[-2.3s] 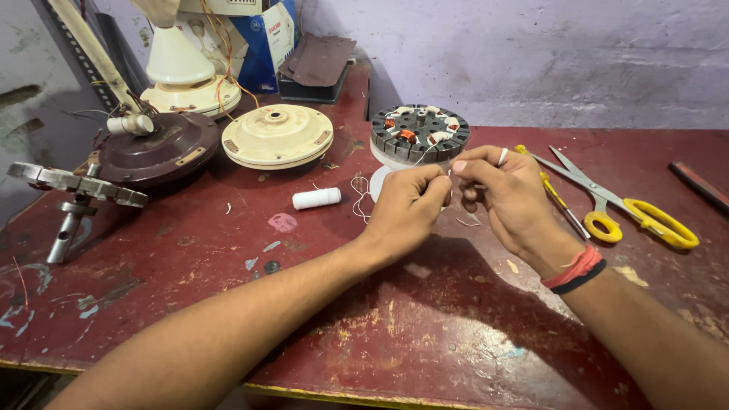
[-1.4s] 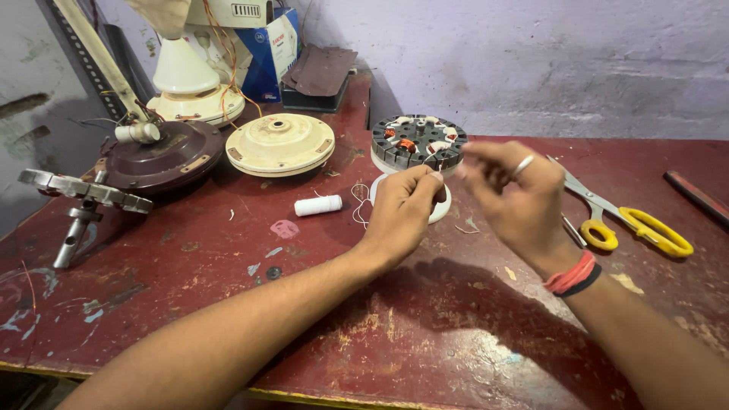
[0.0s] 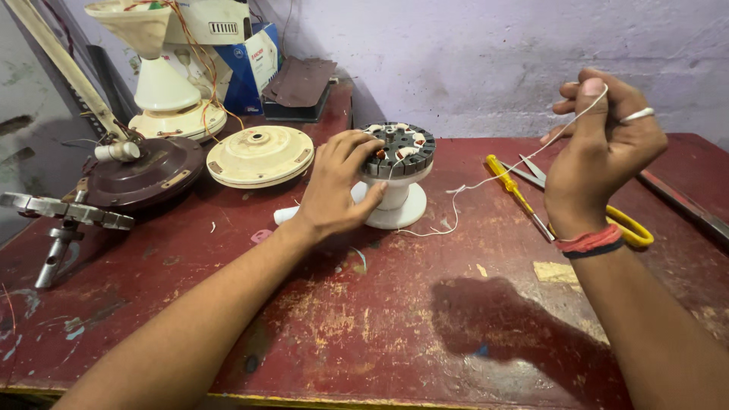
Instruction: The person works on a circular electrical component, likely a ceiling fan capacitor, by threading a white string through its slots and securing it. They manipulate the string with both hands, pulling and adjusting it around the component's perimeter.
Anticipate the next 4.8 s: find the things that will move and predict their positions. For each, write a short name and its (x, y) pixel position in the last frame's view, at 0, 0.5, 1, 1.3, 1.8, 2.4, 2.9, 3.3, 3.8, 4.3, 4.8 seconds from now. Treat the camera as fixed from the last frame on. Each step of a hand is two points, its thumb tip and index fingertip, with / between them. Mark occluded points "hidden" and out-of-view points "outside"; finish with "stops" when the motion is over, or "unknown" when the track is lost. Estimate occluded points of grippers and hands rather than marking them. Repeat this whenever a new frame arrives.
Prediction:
white string: (501, 174) (487, 180) (442, 193) (439, 191) (431, 181) (430, 176) (410, 183) (394, 182) (421, 175) (418, 178) (393, 188)
left hand: (378, 189)/(376, 147) (416, 184)/(391, 146) (376, 166)/(377, 146) (377, 166)/(380, 147) (376, 171)/(380, 147) (381, 186)/(392, 138) (390, 189)/(401, 147) (386, 194)/(400, 128) (387, 189)/(408, 129) (371, 177)/(394, 114) (379, 159)/(391, 105)
right hand: (596, 80)/(580, 78) (579, 83)/(563, 84) (439, 163)/(429, 157) (439, 162)/(430, 159) (435, 152)/(425, 153) (435, 152)/(425, 152) (406, 173)/(407, 158) (401, 192)/(394, 172) (392, 217)/(388, 210) (379, 227)/(385, 218) (385, 214)/(383, 225)

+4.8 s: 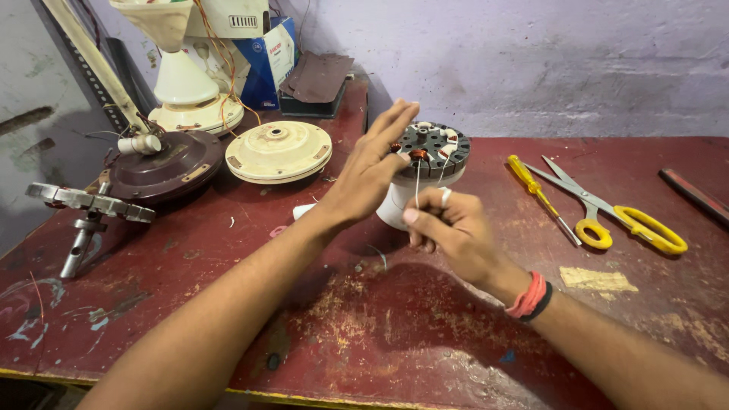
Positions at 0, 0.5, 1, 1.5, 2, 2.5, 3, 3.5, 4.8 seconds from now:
white string: (417, 188) (438, 178) (441, 174) (423, 189) (427, 193) (427, 177) (428, 173) (431, 167) (461, 180)
left hand: (403, 157)/(418, 101) (415, 158)/(422, 143) (415, 174)/(430, 147) (431, 160)/(425, 148) (424, 148)/(422, 150) (430, 132)/(431, 133) (433, 147)/(415, 148) (435, 143)/(435, 142) (365, 8)/(365, 6)
right hand: (409, 214)/(406, 225) (418, 202)/(418, 212) (410, 212)/(408, 215) (413, 219)/(413, 223) (416, 225)/(418, 227) (428, 177)/(436, 168) (431, 171)/(439, 166) (432, 171)/(438, 163) (489, 184)/(488, 201)

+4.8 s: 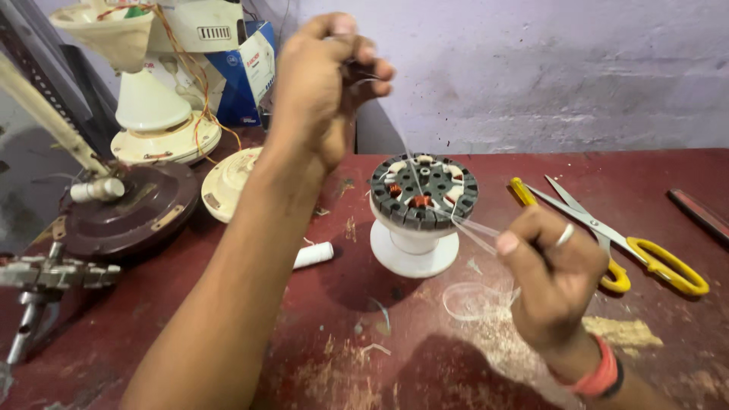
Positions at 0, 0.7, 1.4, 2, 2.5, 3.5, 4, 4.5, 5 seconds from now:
white string: (473, 232) (418, 326) (429, 296) (449, 352) (480, 389) (470, 382) (437, 306) (448, 298) (443, 291)
left hand: (354, 29)/(354, 28) (427, 225)/(434, 242) outside (377, 218)/(370, 165) (457, 305)/(434, 332) (398, 316)/(388, 293) (416, 259)/(426, 222) (416, 254)/(425, 225) (419, 244)/(420, 228)
right hand: (504, 236)/(503, 255) outside/(432, 405) (454, 299)/(449, 348) outside/(463, 387) outside (462, 300)/(446, 310) (441, 319)/(425, 324) (452, 314)/(438, 307) (448, 311)/(433, 304)

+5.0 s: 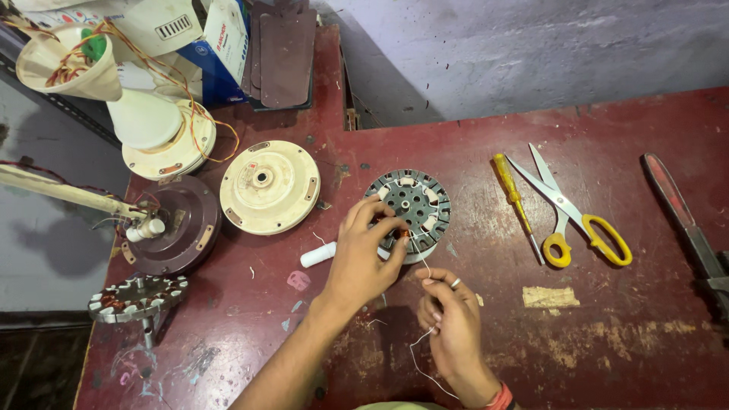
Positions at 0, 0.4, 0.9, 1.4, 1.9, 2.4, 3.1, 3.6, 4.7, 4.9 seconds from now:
white string: (426, 266) (413, 273) (418, 272) (420, 274) (447, 313) (507, 341) (504, 312) (418, 285) (422, 271) (423, 271)
left hand: (404, 243)/(405, 229) (407, 244)/(413, 229) (407, 236)/(407, 224) (407, 243)/(416, 227) (413, 297)/(416, 286) (428, 358)/(422, 353) (405, 352)/(412, 328) (414, 259)/(423, 259) (403, 263)/(406, 275) (409, 266)/(411, 274)
right hand: (429, 283)/(418, 277) (416, 286)/(404, 290) (417, 288)/(407, 294) (418, 289)/(410, 287) (474, 342)/(468, 337) (709, 300)/(694, 298) (720, 243)/(719, 233) (429, 272)/(428, 259) (416, 290)/(415, 277) (419, 291)/(419, 280)

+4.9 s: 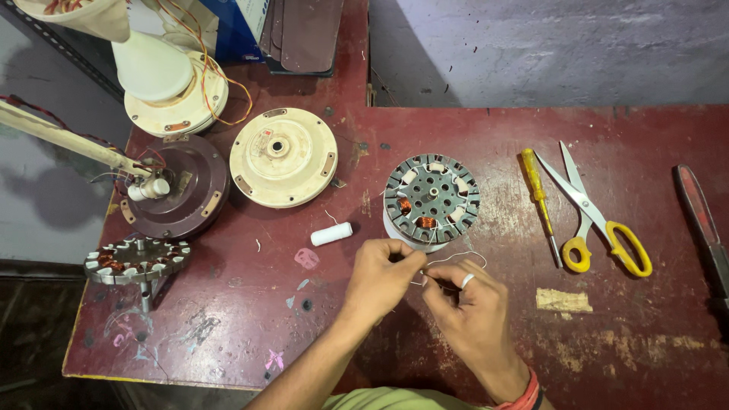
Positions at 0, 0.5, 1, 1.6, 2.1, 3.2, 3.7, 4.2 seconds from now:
white string: (435, 262) (427, 268) (409, 280) (408, 279) (407, 278) (438, 264) (426, 260) (416, 304)
left hand: (421, 255)/(421, 264) (406, 240)/(401, 251) (404, 220)/(405, 214) (419, 215)/(419, 205) (432, 208)/(426, 210) (402, 180)/(400, 186) (417, 299)/(413, 295) (423, 272)/(441, 273)
right hand: (430, 282)/(431, 271) (431, 281)/(431, 270) (433, 276)/(433, 267) (431, 264)/(436, 256) (430, 259)/(433, 247) (431, 287)/(411, 271) (433, 261)/(421, 264) (405, 395)/(404, 395)

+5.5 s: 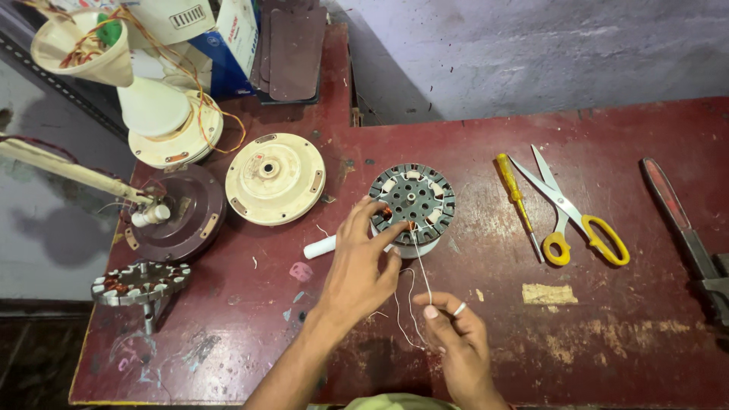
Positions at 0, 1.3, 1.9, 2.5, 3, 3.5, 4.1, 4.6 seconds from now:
white string: (427, 287) (427, 277) (426, 277) (421, 273) (425, 286) (415, 283) (411, 249) (417, 244)
left hand: (393, 255)/(406, 223) (406, 243)/(414, 232) (398, 238)/(399, 226) (397, 232)/(405, 226) (399, 239)/(399, 229) (409, 260)/(414, 255) (413, 262)/(423, 266) (418, 259)/(426, 272)
right hand: (431, 310)/(418, 301) (427, 294)/(419, 283) (426, 296)/(417, 283) (422, 289)/(411, 280) (430, 319)/(421, 307) (438, 291)/(435, 271) (440, 235)/(416, 217) (430, 230)/(419, 221)

